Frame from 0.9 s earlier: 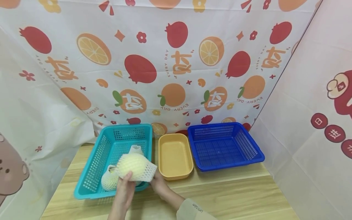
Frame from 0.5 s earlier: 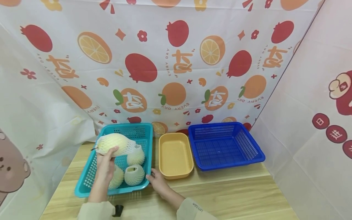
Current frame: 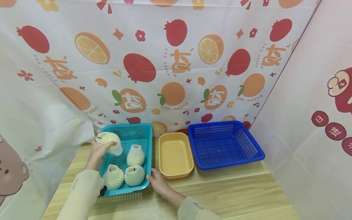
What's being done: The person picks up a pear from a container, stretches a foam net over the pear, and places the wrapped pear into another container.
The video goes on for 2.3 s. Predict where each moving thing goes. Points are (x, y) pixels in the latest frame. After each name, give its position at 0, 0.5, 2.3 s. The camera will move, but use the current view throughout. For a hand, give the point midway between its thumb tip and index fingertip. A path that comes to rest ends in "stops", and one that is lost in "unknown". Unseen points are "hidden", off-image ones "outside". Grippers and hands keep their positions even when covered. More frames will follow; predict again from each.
pear in white foam net: (109, 143) (112, 154) hidden
left hand: (94, 141) (98, 154) unknown

